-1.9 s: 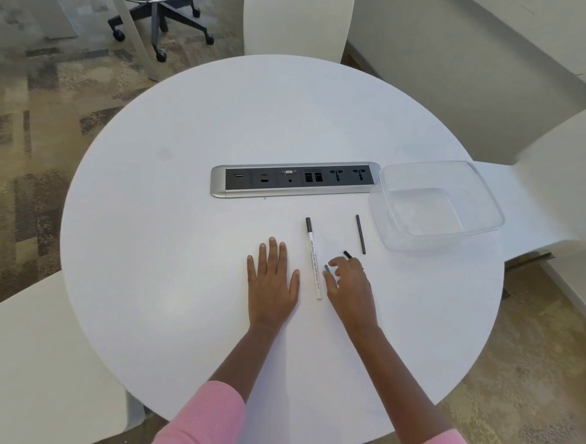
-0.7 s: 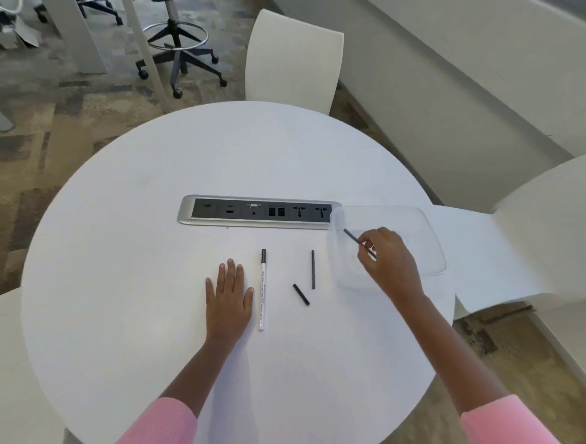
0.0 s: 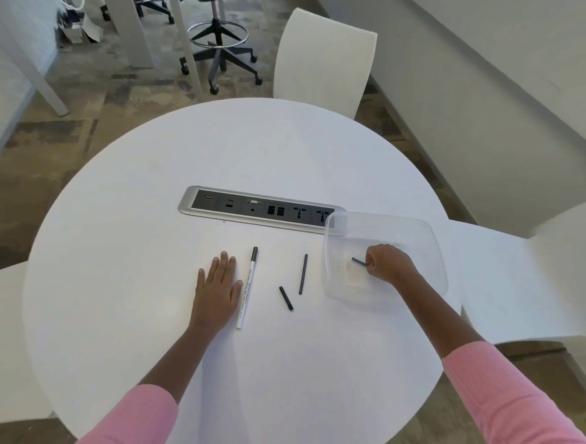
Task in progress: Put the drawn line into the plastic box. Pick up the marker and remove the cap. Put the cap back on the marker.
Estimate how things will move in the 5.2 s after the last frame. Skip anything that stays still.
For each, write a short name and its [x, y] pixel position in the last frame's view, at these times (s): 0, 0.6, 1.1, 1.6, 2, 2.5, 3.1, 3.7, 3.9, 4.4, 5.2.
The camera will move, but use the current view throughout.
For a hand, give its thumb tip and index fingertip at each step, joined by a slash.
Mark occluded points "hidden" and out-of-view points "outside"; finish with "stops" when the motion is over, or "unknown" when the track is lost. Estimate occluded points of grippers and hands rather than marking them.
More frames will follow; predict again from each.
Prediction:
white marker with black cap: [247, 287] [247, 287] [247, 287] [249, 285] [240, 276] [231, 271] [210, 275] [212, 266] [215, 265] [218, 268] [227, 265]
dark grey ink refill stick: [303, 274] [303, 274] [303, 274] [303, 274] [303, 274] [303, 274] [309, 267] [284, 256] [275, 256] [277, 252] hidden
left hand: [237, 281]/[229, 267] [236, 284]/[231, 267] [227, 288]/[229, 278] [222, 287]/[231, 270] [225, 276]/[236, 277] [238, 275]/[242, 277] [222, 273]/[221, 274] [222, 262]/[222, 264] [225, 262]/[223, 263] [228, 264]/[228, 267] [235, 260]/[238, 262]
right hand: [377, 263]/[370, 262] [343, 238]/[340, 237] [269, 280]/[266, 281] [247, 296]/[253, 294] [241, 285]/[244, 282] [260, 275]/[258, 277] [312, 287]/[305, 281] [274, 262]/[265, 263] [263, 260]/[256, 257] [262, 256]/[256, 252] [255, 271]/[263, 234]

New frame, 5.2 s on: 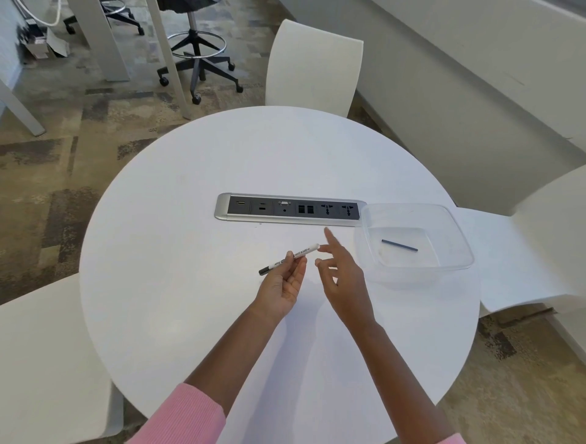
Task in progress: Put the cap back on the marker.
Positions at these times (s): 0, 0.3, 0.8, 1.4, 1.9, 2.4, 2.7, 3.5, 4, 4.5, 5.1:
white marker with black cap: [289, 259] [285, 260] [278, 263] [278, 262] [281, 263] [280, 261] [283, 260] [286, 259] [282, 254] [277, 251] [278, 249]
short black marker end plug: [331, 283] [331, 283] [331, 283] [332, 269] [329, 255] [332, 257] [335, 264] [331, 267] [326, 264] stops
left hand: [296, 254]/[300, 255] [292, 256]/[296, 256] [286, 257]/[288, 258] [286, 257]/[287, 259] [291, 259]/[291, 260] [291, 258]/[291, 259] [295, 257]/[297, 259] [310, 257]/[314, 259] stops
right hand: [321, 260]/[325, 227] [337, 264]/[327, 237] [335, 296]/[342, 288] [340, 277]/[337, 274] [339, 260]/[335, 255] [341, 262]/[335, 256] [339, 266]/[332, 260] [335, 270]/[332, 267] [333, 265]/[330, 269] [323, 264]/[327, 270] [327, 261]/[326, 272]

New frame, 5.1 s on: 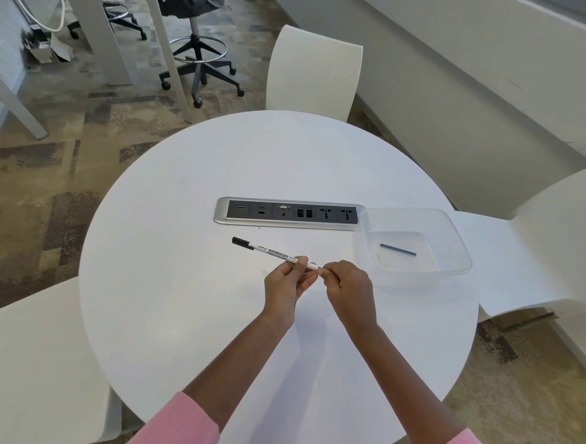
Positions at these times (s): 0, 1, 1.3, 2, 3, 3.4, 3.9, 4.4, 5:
white marker with black cap: [276, 254] [273, 257] [274, 257] [281, 255] [284, 253] [290, 255] [276, 249] [279, 242] [283, 240]
short black marker end plug: [321, 269] [322, 276] [321, 275] [324, 280] [328, 279] [340, 286] [326, 270] stops
left hand: [305, 258]/[312, 260] [305, 263]/[311, 266] [304, 263]/[311, 266] [309, 263]/[315, 270] [315, 264]/[321, 268] [321, 267]/[327, 272] [307, 255]/[312, 257] stops
right hand: [325, 265]/[323, 277] [324, 275]/[325, 283] [325, 273]/[326, 286] [322, 271]/[317, 290] [330, 274]/[329, 297] [331, 267]/[339, 292] [326, 271]/[329, 275] [328, 268]/[329, 281] [325, 270]/[329, 280]

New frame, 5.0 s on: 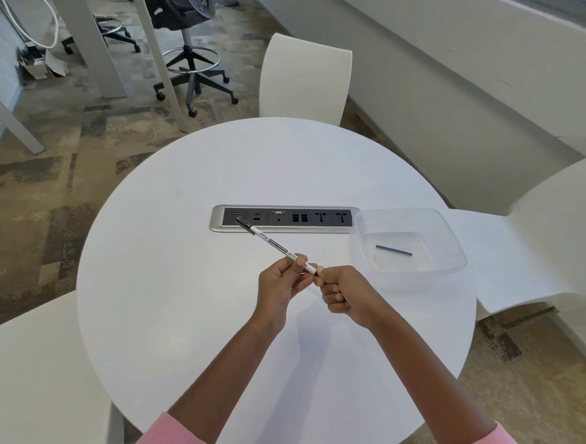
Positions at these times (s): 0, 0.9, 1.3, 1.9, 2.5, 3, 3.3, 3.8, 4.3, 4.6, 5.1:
white marker with black cap: [277, 245] [273, 254] [276, 247] [268, 256] [274, 257] [268, 263] [263, 269] [265, 268] [278, 266] [287, 281] [293, 289]
short black marker end plug: [318, 274] [315, 273] [317, 276] [314, 280] [311, 286] [308, 292] [309, 289] hidden hidden hidden hidden
left hand: [305, 258]/[310, 260] [299, 260]/[307, 264] [305, 259]/[314, 267] [298, 263]/[305, 269] [301, 271]/[309, 281] [295, 273]/[301, 281] [295, 273]/[298, 280] [297, 272]/[301, 278] [305, 281]/[308, 289] [280, 271]/[286, 267] [272, 269]/[274, 269]
right hand: [320, 274]/[324, 284] [316, 268]/[317, 282] [316, 270]/[317, 290] [311, 279]/[315, 283] [310, 285]/[312, 308] [317, 276]/[303, 303] [307, 291]/[310, 289] [316, 287]/[316, 299] [310, 296]/[311, 312] [326, 300]/[325, 309] [333, 312]/[333, 330]

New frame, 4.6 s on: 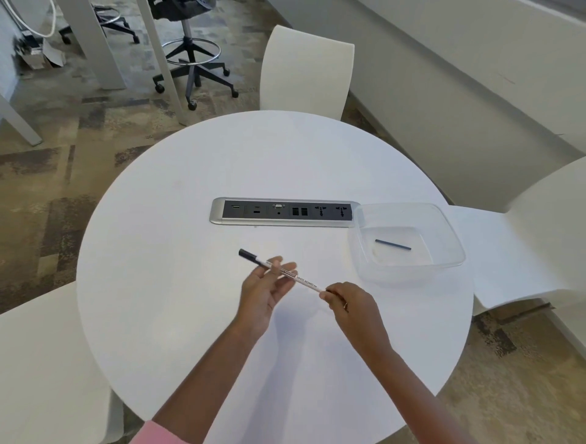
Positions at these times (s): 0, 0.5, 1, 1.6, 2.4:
white marker with black cap: [287, 273] [292, 280] [291, 283] [302, 275] [292, 274]
short black marker end plug: hidden hidden hidden [308, 312] [293, 311]
left hand: [280, 263]/[286, 259] [272, 261]/[274, 260] [275, 265]/[278, 263] [256, 289]/[249, 262] [257, 289]/[249, 265]
right hand: [325, 291]/[324, 300] [332, 303]/[332, 321] [310, 297]/[313, 299] [304, 291]/[307, 289] [288, 284]/[299, 280]

